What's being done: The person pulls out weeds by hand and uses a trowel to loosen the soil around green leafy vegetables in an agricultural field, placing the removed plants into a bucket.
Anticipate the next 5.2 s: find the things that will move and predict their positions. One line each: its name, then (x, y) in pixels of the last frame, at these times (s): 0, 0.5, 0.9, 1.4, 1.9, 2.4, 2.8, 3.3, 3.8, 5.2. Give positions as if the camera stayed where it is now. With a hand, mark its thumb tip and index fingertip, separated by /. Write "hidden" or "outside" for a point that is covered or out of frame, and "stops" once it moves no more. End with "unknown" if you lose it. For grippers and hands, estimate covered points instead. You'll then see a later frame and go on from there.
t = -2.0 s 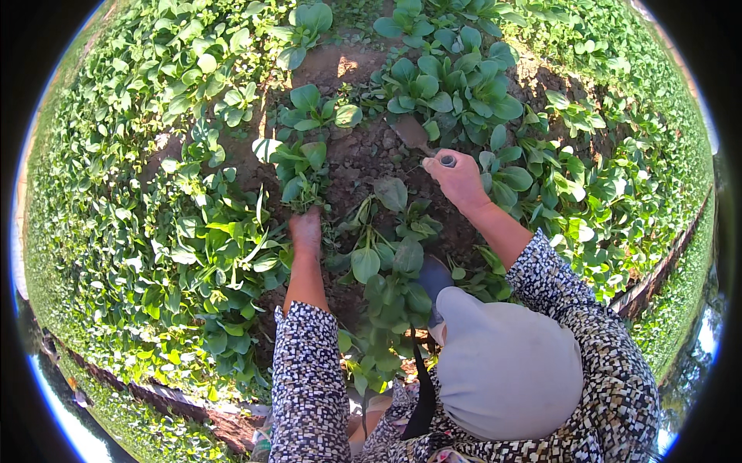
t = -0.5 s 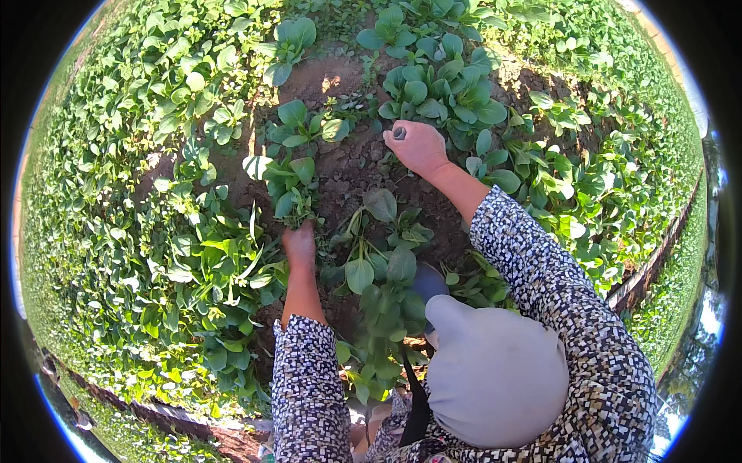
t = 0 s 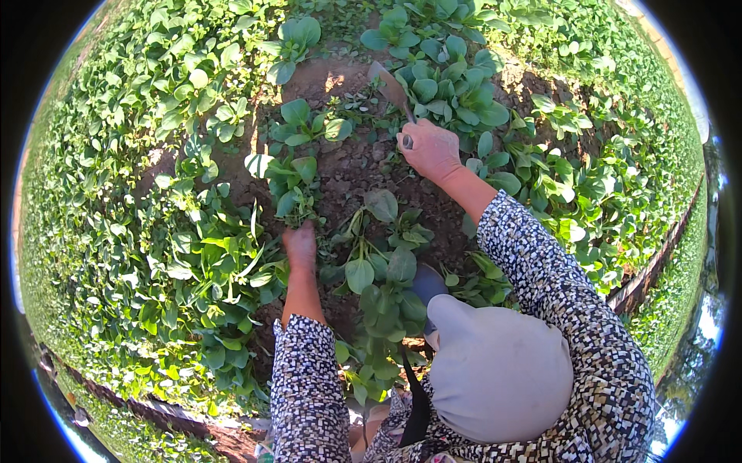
metal hand trowel: (399, 101) (389, 160) (390, 151) (474, 204) (427, 175) (451, 172) (457, 159) (451, 172) (456, 163) (444, 116)
bunch of small green weeds: (300, 211) (316, 195) (344, 168) (292, 218) (307, 217) (309, 212) (311, 212) (308, 215) (309, 220) (289, 228)
left hand: (310, 219)/(304, 211) (324, 208)/(315, 194) (336, 189)/(325, 167) (311, 232)/(302, 223) (314, 225)/(304, 219) (316, 224)/(307, 220) (315, 225)/(306, 217) (314, 227)/(304, 219) (311, 229)/(304, 224) (290, 242)/(293, 233)
right hand: (403, 140)/(410, 142) (415, 205)/(428, 207) (407, 185)/(420, 187) (479, 236)/(486, 250) (435, 215)/(448, 221) (471, 191)/(481, 204) (462, 171)/(471, 184) (463, 205)/(473, 210) (458, 171)/(466, 183) (433, 124)/(438, 138)

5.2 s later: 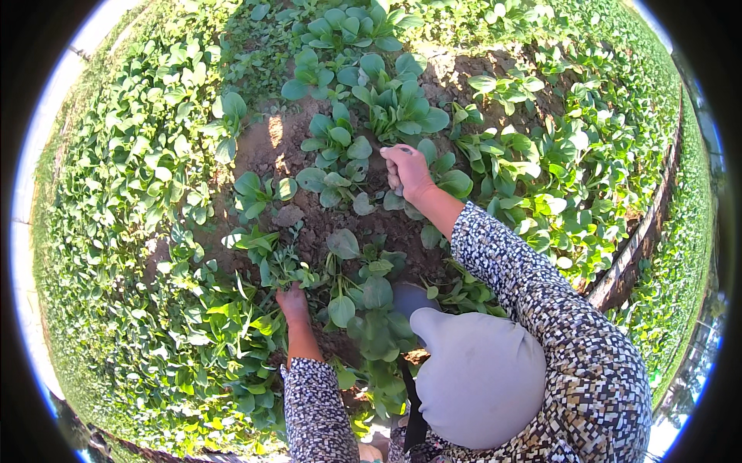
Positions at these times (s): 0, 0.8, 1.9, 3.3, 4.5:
metal hand trowel: (380, 144) (392, 170) (389, 179) stops
right hand: (381, 149)/(389, 161) (376, 172)/(389, 175) (389, 73)/(386, 76) (402, 134)/(398, 130) (384, 134)/(385, 132)

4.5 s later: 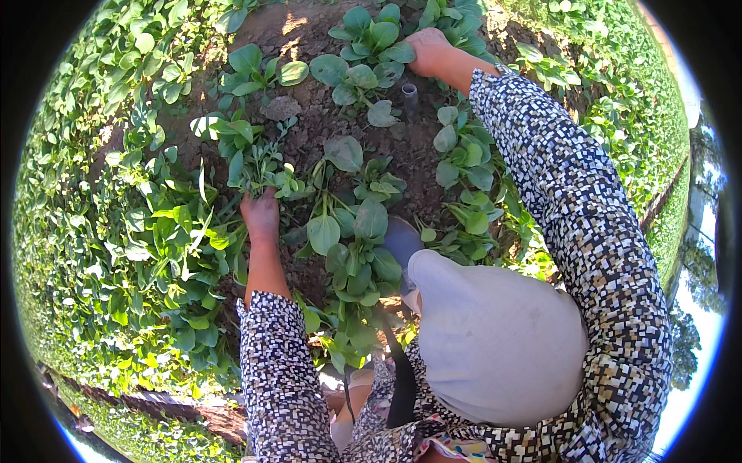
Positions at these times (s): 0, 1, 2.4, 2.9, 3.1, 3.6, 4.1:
metal hand trowel: (410, 98) (410, 98) (410, 98) (410, 98) (396, 97) (443, 117) (446, 122)
bunch of small green weeds: (265, 172) (266, 173) (305, 169) (263, 167) (243, 185) (253, 181) (250, 183)
left hand: (269, 188)/(265, 180) (272, 186)/(268, 182) (323, 163)/(340, 155) (280, 171)/(286, 171) (267, 181)/(272, 179) stops
right hand: (406, 55)/(406, 53) (441, 86)/(448, 67) (361, 201)/(347, 188) (420, 107)/(426, 89) (391, 106)/(404, 85) (442, 155)/(449, 167) (443, 130)/(453, 132)

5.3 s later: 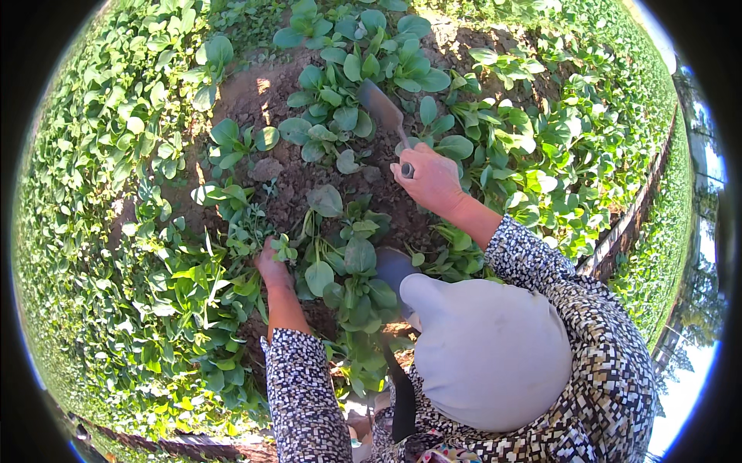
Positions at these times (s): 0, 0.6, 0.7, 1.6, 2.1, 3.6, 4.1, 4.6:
metal hand trowel: (390, 119) (405, 123) (402, 121) (442, 98) (409, 117) (385, 176) stops
right hand: (397, 166)/(409, 168) (414, 143)/(423, 156) (414, 142)/(424, 155) (433, 103)/(443, 103) (395, 116)/(403, 125) (368, 88)/(370, 84) (434, 101)/(424, 102) (408, 111)/(413, 105)

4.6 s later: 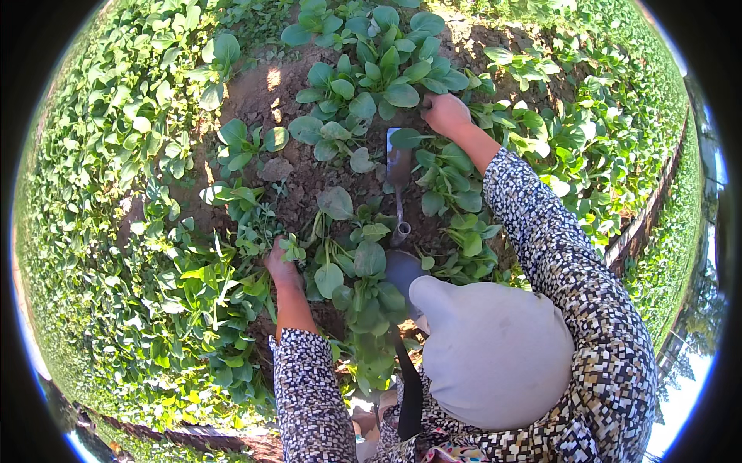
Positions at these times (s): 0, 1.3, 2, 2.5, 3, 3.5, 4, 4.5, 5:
metal hand trowel: (399, 176) (399, 176) (399, 176) (399, 176) (399, 176) (399, 176) (399, 176) (412, 180) (449, 194)
bunch of small green weeds: (264, 235) (263, 235) (270, 227) (267, 231) (260, 240) (293, 236) (274, 299) (294, 334) (285, 288)
left hand: (278, 233)/(285, 233) (281, 238)/(287, 236) (287, 229)/(292, 229) (288, 234)/(291, 229) (274, 236)/(280, 232) (312, 224)/(317, 210) (265, 288)/(271, 278) (301, 328)/(306, 323) (281, 294)/(298, 285)
right hand: (420, 111)/(425, 104) (373, 139)/(375, 135) (386, 184)/(363, 172) (356, 153)/(355, 149) (356, 184)/(357, 180) (326, 239)/(322, 223) (381, 216)/(368, 190) (424, 217)/(428, 212) (470, 210)/(467, 204)

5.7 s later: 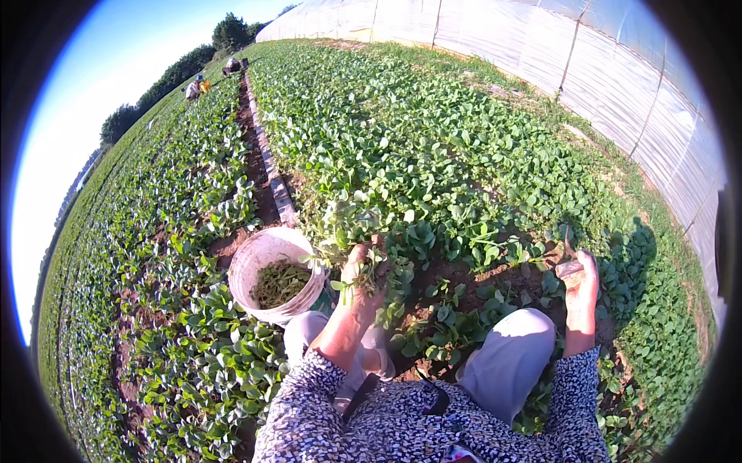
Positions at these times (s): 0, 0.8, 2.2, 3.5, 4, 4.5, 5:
metal hand trowel: (567, 255) (505, 258) (472, 255) (428, 325) (418, 302) (378, 303) (389, 324)
bunch of small green weeds: (359, 245) (294, 277) (289, 282) hidden hidden hidden hidden
white bucket with green label: (278, 275) (278, 275) (285, 278) (275, 225) stops
left hand: (365, 243)/(376, 239) (281, 278)/(264, 265) (270, 306)/(285, 311) (343, 286)/(347, 286) (427, 329)/(417, 309) (428, 356)/(431, 346) (374, 336)/(383, 330)
right hand: (584, 252)/(579, 250) (524, 232)/(517, 241) (488, 234)/(485, 236) (467, 360)/(468, 351) (459, 351)/(460, 340) (417, 341)/(418, 335) (424, 352)/(422, 348)

